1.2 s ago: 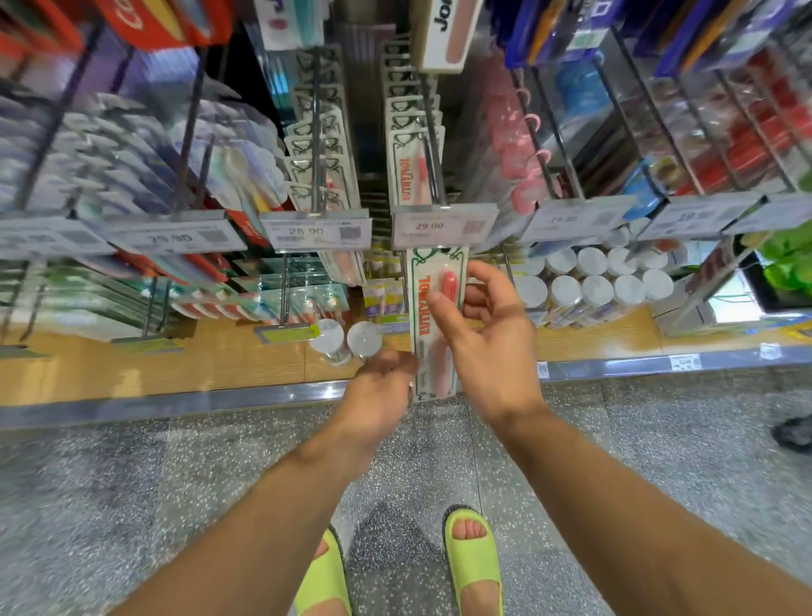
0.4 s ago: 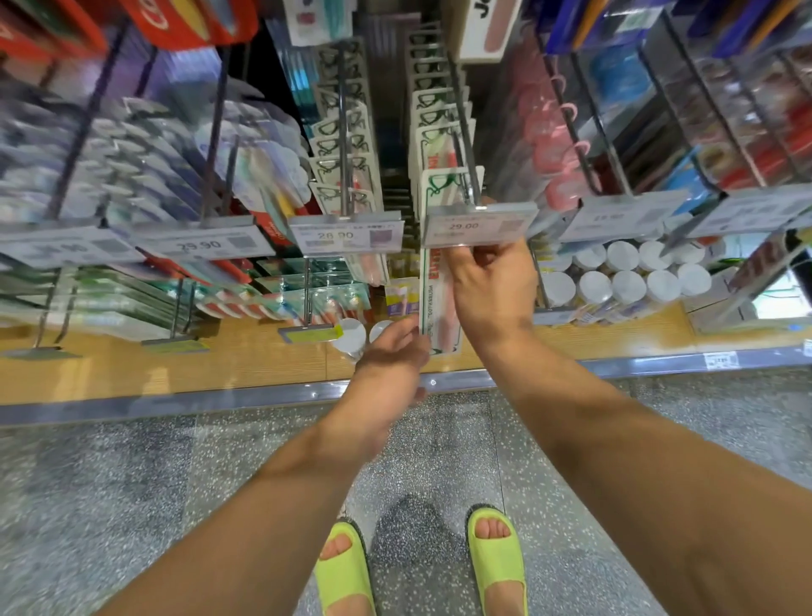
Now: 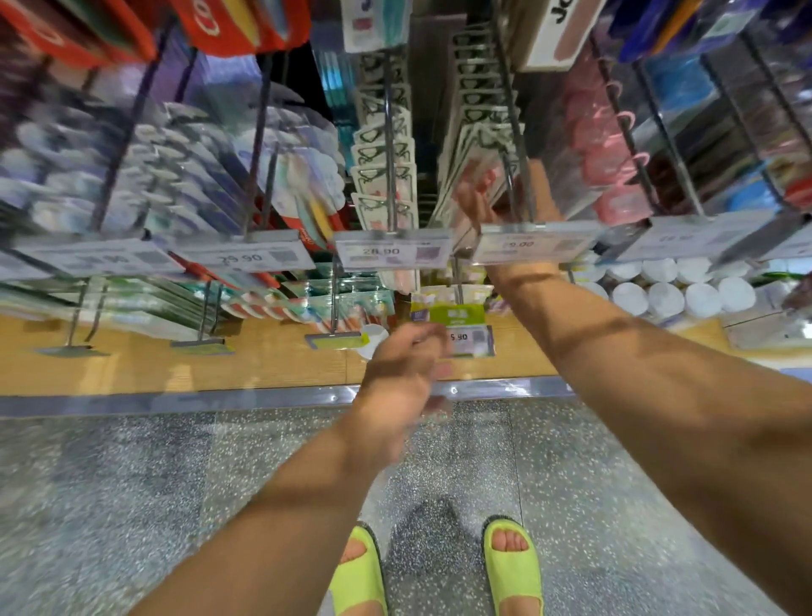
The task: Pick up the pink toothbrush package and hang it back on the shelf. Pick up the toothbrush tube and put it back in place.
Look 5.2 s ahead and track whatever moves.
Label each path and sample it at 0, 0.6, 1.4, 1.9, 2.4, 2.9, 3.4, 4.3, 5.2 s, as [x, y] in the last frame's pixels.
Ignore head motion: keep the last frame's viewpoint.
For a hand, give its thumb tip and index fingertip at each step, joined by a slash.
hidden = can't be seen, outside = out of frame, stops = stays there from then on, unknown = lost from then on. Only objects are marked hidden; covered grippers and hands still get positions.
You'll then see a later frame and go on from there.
pink toothbrush package: [475, 251] [479, 208] [425, 235] stops
clear toothbrush tube with white cap: [372, 340] [372, 340] [372, 340] [372, 340] [372, 340] [382, 353] [402, 394] [612, 490] [627, 389]
clear toothbrush tube with white cap: [409, 347] [409, 347] [409, 347] [409, 347] [409, 347] [403, 354] [452, 399] outside [748, 410]
left hand: [442, 334]/[451, 329] [406, 365]/[418, 364] [467, 507]/[476, 502] [382, 450]/[376, 411] [373, 374]/[363, 332] [392, 369]/[382, 335] [417, 412]/[398, 377] [675, 542]/[615, 462] [674, 408]/[627, 364]

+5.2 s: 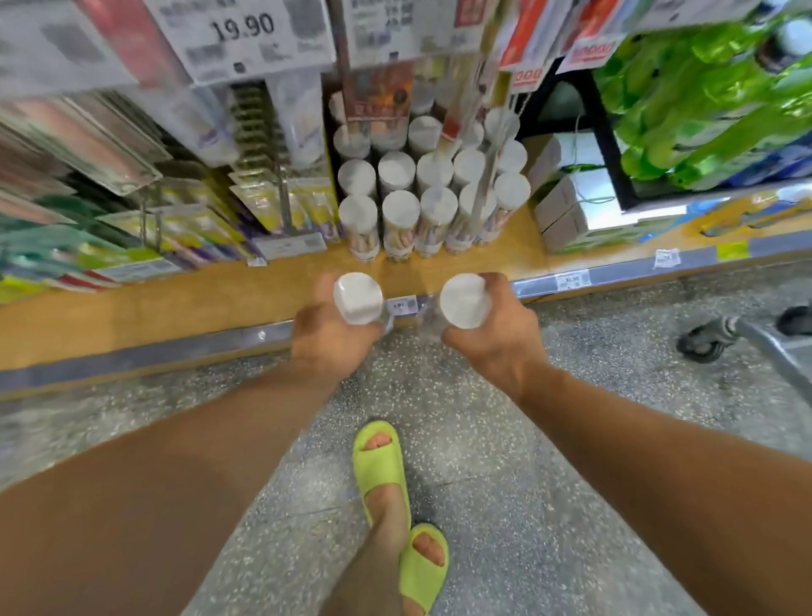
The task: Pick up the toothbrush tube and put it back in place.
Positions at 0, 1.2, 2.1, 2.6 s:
clear toothbrush tube with white cap: [362, 302] [367, 251] [363, 251] [367, 257]
clear toothbrush tube with white cap: [458, 306] [425, 250] [408, 252] [409, 252]
left hand: [387, 315]/[346, 274] [389, 264]/[354, 240] [385, 263]/[347, 246] [396, 273]/[342, 253]
right hand: [440, 322]/[472, 284] [421, 271]/[432, 243] [393, 270]/[419, 243] [399, 276]/[435, 252]

